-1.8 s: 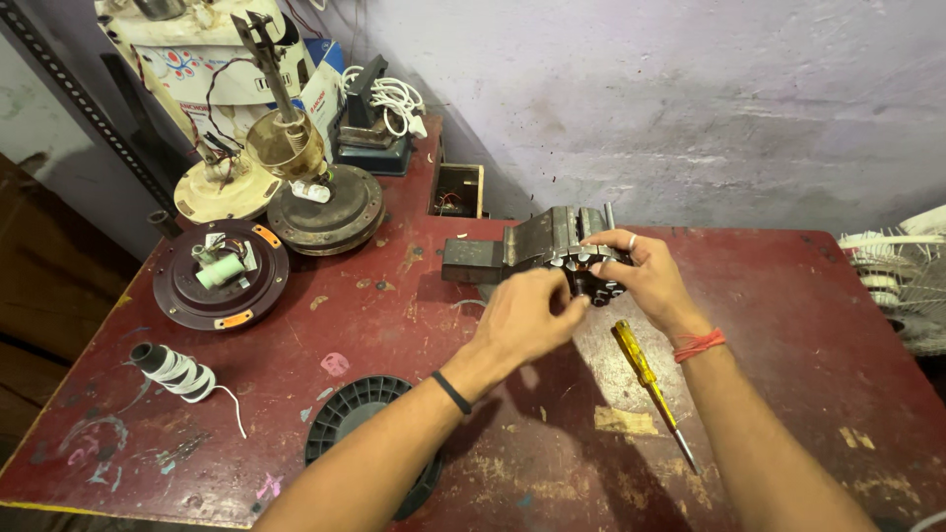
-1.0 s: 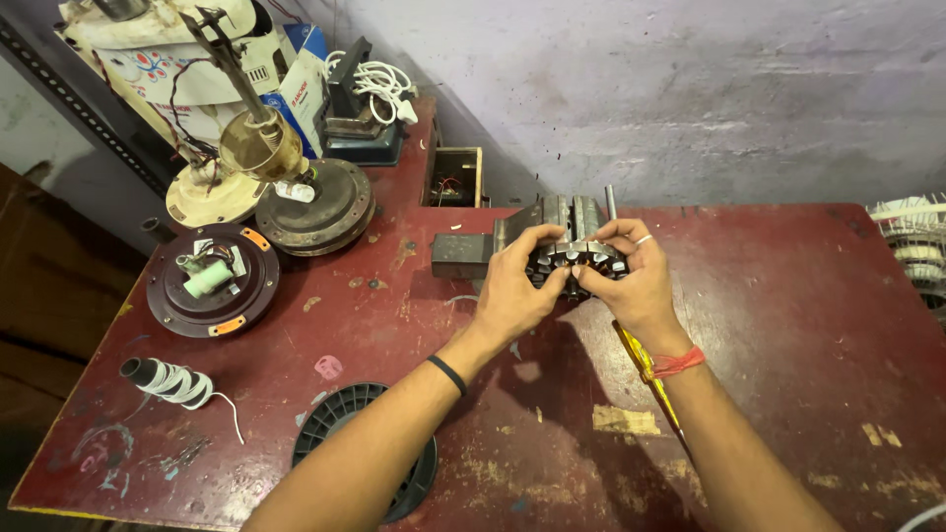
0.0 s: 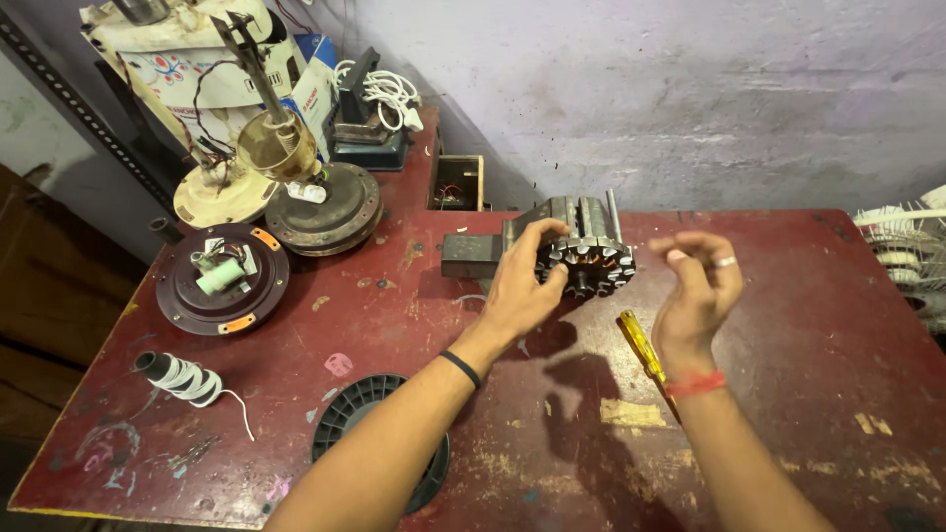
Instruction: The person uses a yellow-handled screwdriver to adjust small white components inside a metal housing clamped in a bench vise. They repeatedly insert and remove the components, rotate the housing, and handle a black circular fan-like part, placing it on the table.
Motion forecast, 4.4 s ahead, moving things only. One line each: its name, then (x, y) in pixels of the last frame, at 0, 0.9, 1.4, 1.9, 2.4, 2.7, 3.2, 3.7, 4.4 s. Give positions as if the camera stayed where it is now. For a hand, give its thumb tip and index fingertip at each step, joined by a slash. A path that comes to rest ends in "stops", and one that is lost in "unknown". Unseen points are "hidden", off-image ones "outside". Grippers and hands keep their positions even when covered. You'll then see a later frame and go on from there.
left hand: (557, 264)/(558, 229) (574, 286)/(580, 285) (590, 294)/(595, 312) (595, 289)/(597, 305) (568, 241)/(573, 267) (568, 249)/(572, 276) (569, 260)/(570, 286) (568, 252)/(574, 289) (563, 289)/(583, 297)
right hand: (660, 254)/(665, 238) (584, 370)/(579, 363) (601, 281)/(596, 250) (595, 267)/(597, 254) (587, 265)/(592, 239) (586, 260)/(588, 228) (583, 266)/(571, 235) (583, 266)/(574, 234) (585, 267)/(582, 241)

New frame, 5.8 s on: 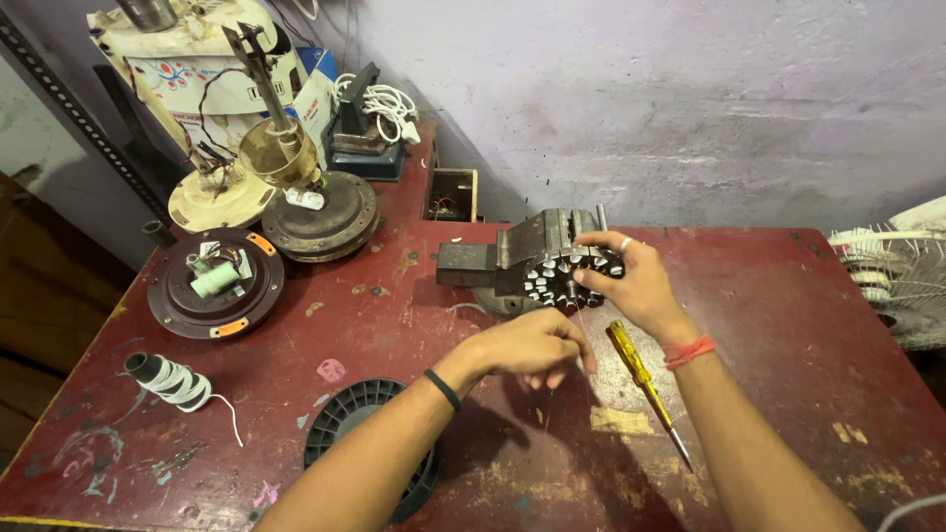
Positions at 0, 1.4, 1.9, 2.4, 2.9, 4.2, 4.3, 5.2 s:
black plastic spool of copper wire: (370, 445) (370, 445) (370, 445) (370, 445) (370, 445) (370, 445) (370, 445) (405, 407)
left hand: (572, 352)/(588, 373) (570, 272)/(569, 315) (572, 275)/(570, 316) (594, 311)/(580, 349) (598, 341)/(571, 373) (526, 340)/(531, 302) (491, 393)/(501, 307) (346, 412)/(373, 318)
right hand: (580, 278)/(581, 249) (590, 250)/(584, 246) (582, 241)/(580, 248) (580, 241)/(575, 243) (612, 242)/(600, 242) (559, 464)/(557, 452) (545, 478)/(542, 460) (532, 438)/(512, 398)

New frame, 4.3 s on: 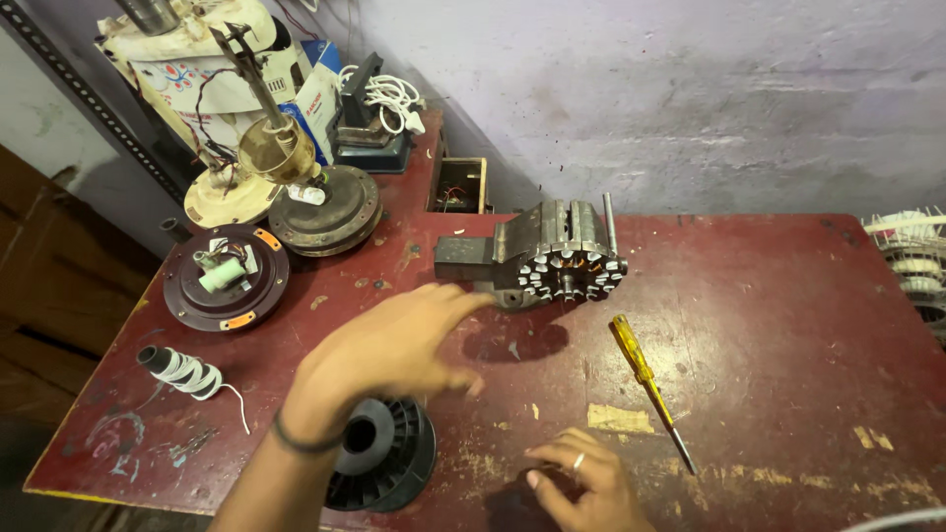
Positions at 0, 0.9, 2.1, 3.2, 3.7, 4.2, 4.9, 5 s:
black plastic spool of copper wire: (371, 448) (395, 402) (226, 465) (289, 350) (462, 360) (456, 367) (441, 405) (428, 407)
left hand: (469, 392)/(485, 305) (313, 411)/(355, 316) (111, 492)/(182, 368) (174, 371)/(227, 319) (369, 349)/(422, 326) (398, 363)/(389, 312) (356, 382)/(380, 316) (363, 383)/(367, 317)
right hand: (535, 476)/(533, 457) (518, 436)/(501, 395) (650, 371)/(659, 387) (529, 418)/(551, 313) (486, 405)/(484, 367) (519, 438)/(515, 416) (530, 378)/(513, 372) (572, 345)/(551, 368)

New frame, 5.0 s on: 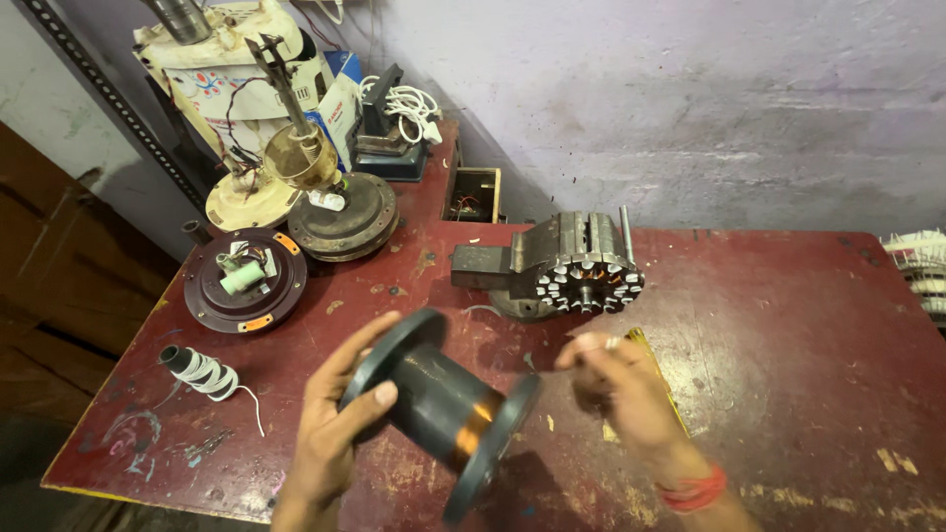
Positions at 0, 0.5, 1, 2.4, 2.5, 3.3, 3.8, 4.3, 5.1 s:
black plastic spool of copper wire: (440, 409) (285, 411) (301, 399) (364, 437) stops
left hand: (380, 383)/(384, 318) (225, 391)/(223, 365) (316, 385)/(248, 357) (588, 274)/(590, 234) (587, 270)/(587, 238) (584, 274)/(593, 246) (586, 274)/(597, 240) (549, 280)/(581, 233) (571, 282)/(575, 249)
right hand: (586, 353)/(564, 376) (760, 357)/(771, 404) (605, 516)/(601, 489) (598, 299)/(601, 296) (612, 305)/(611, 305) (608, 230)/(613, 234) (613, 276)/(614, 270) (575, 268)/(581, 262) (574, 373)/(574, 365)

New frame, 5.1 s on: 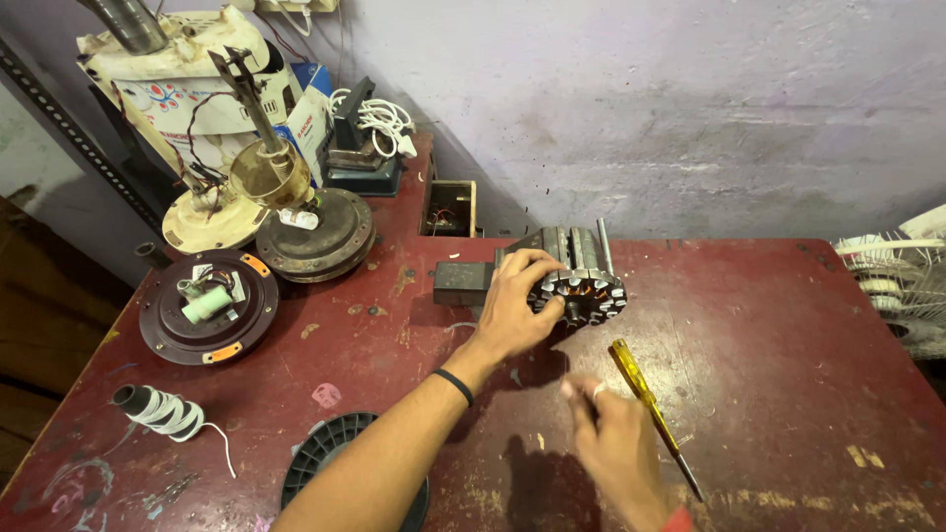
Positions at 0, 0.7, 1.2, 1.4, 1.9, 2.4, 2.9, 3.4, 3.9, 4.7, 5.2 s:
yellow-handled screwdriver: (647, 399) (645, 401) (707, 324) (719, 302) (661, 260) (678, 269) (673, 357) (671, 344) (667, 346) (672, 351) (664, 353)
left hand: (558, 301)/(560, 268) (572, 290)/(556, 256) (568, 298)/(551, 248) (570, 298)/(553, 250) (568, 291)/(552, 255) (568, 294)/(558, 243) stops
right hand: (566, 393)/(564, 385) (656, 435)/(671, 427) (684, 357)/(689, 351) (666, 313)/(671, 308) (612, 271)/(625, 258) (622, 277)/(634, 269) (624, 327)/(631, 317) (622, 319)/(628, 311) (620, 321)/(626, 315) stops

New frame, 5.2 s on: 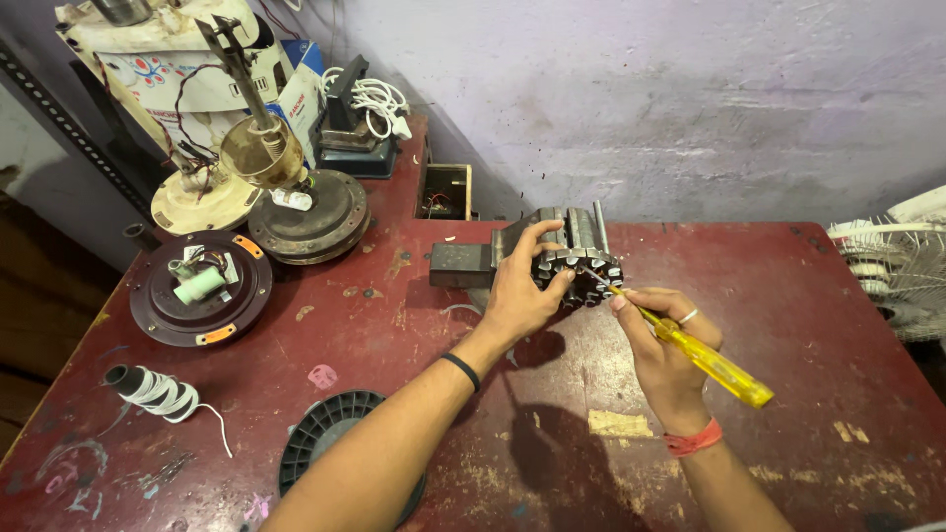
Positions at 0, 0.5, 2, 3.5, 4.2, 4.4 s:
yellow-handled screwdriver: (668, 331) (654, 334) (655, 340) (688, 352) (680, 348) (671, 351)
left hand: (569, 274)/(557, 223) (571, 272)/(558, 220) (550, 283)/(559, 229) (529, 289)/(518, 285) (612, 320)/(621, 320) (628, 324)/(630, 327)
right hand: (619, 302)/(628, 299) (614, 300)/(623, 298) (616, 303)/(621, 305) (697, 360)/(703, 322) (684, 355)/(688, 322) (678, 358)/(681, 324)

